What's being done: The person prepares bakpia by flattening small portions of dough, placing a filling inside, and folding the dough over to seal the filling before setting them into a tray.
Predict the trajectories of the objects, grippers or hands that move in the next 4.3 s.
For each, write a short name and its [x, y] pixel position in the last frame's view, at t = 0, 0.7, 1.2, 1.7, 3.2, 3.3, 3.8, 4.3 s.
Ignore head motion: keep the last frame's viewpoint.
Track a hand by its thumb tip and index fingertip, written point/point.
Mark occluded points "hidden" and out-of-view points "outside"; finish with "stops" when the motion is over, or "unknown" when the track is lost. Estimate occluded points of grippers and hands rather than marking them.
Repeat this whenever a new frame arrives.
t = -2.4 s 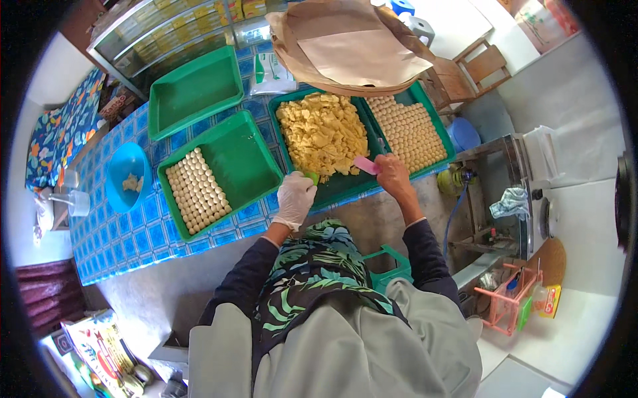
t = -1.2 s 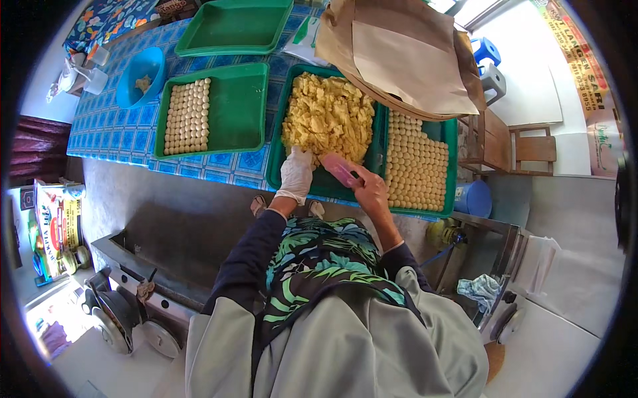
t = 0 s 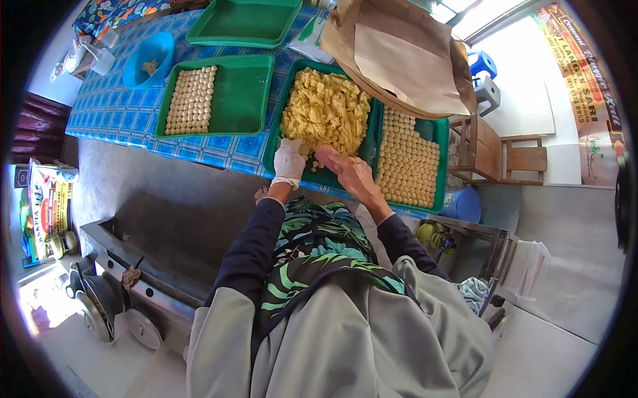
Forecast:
pink plastic spatula: [335, 162] [306, 157] [319, 164] [340, 163] [328, 163] [330, 168] [350, 166] [350, 166]
small green round mold: [304, 149] [289, 151] [298, 154] [309, 153] [306, 152] [302, 153] [305, 159] [295, 155]
left hand: [306, 156]/[301, 143] [296, 163]/[288, 142] [296, 160]/[301, 146] [305, 159]/[306, 147] [300, 161]/[299, 142] [302, 164]/[301, 142] [303, 163]/[302, 152] [300, 161]/[296, 147]
right hand: [339, 168]/[331, 154] [312, 166]/[298, 153] [326, 169]/[317, 163] [346, 170]/[336, 159] [333, 173]/[325, 165] [340, 176]/[332, 170] [305, 159]/[312, 160] [307, 164]/[315, 161]

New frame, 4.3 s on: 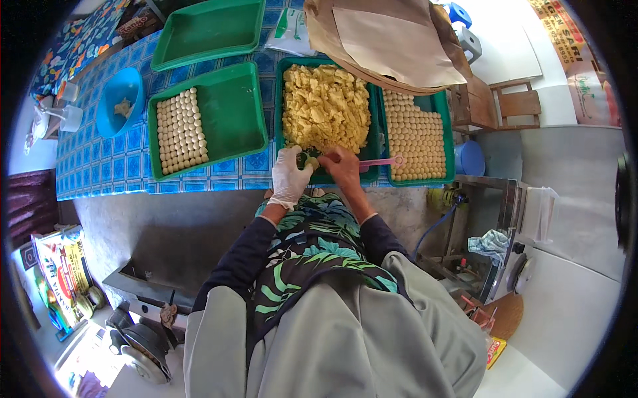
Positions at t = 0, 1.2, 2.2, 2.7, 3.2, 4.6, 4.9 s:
pink plastic spatula: [366, 163] [366, 163] [347, 162] [310, 154] [327, 160] [351, 171] [358, 169]
round disc of yellow filling: [313, 162] [200, 92] stops
left hand: [310, 164]/[302, 151] [322, 165]/[321, 150] [308, 158]/[295, 141] [300, 162]/[287, 142] [299, 162]/[289, 142] [310, 161]/[302, 148] [309, 160]/[307, 154]
right hand: [317, 164]/[324, 159] [229, 89]/[223, 77] [355, 161]/[346, 154] [317, 162]/[307, 152] [334, 162]/[330, 158] [340, 164]/[332, 158] [312, 154]/[317, 150]

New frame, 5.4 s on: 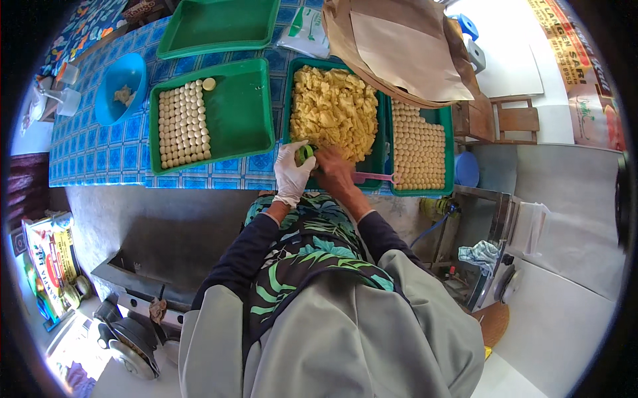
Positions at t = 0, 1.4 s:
round disc of yellow filling: [315, 165] [212, 87]
left hand: [313, 158]/[307, 142] [324, 175]/[324, 162]
right hand: [317, 168]/[316, 156] [216, 83]/[208, 60]

